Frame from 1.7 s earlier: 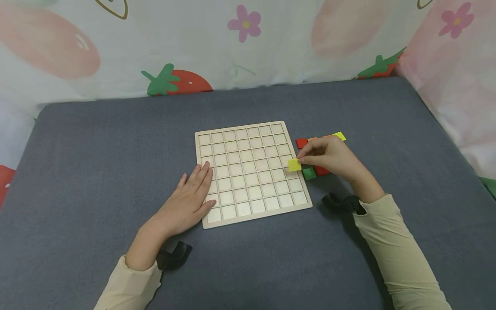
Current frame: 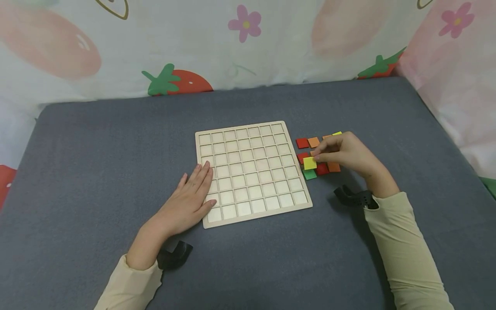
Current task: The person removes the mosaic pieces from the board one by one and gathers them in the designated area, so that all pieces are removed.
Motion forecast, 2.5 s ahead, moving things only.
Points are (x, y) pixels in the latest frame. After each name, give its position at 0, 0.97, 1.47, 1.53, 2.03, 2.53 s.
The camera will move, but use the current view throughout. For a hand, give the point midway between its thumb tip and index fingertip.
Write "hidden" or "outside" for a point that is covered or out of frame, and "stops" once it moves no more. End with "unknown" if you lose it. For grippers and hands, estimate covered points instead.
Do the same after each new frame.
yellow square mosaic tile: (310, 163) (321, 163) (328, 162) (329, 162) (335, 163) (345, 164)
right hand: (306, 158) (316, 157) (323, 156) (323, 156) (329, 157) (338, 158)

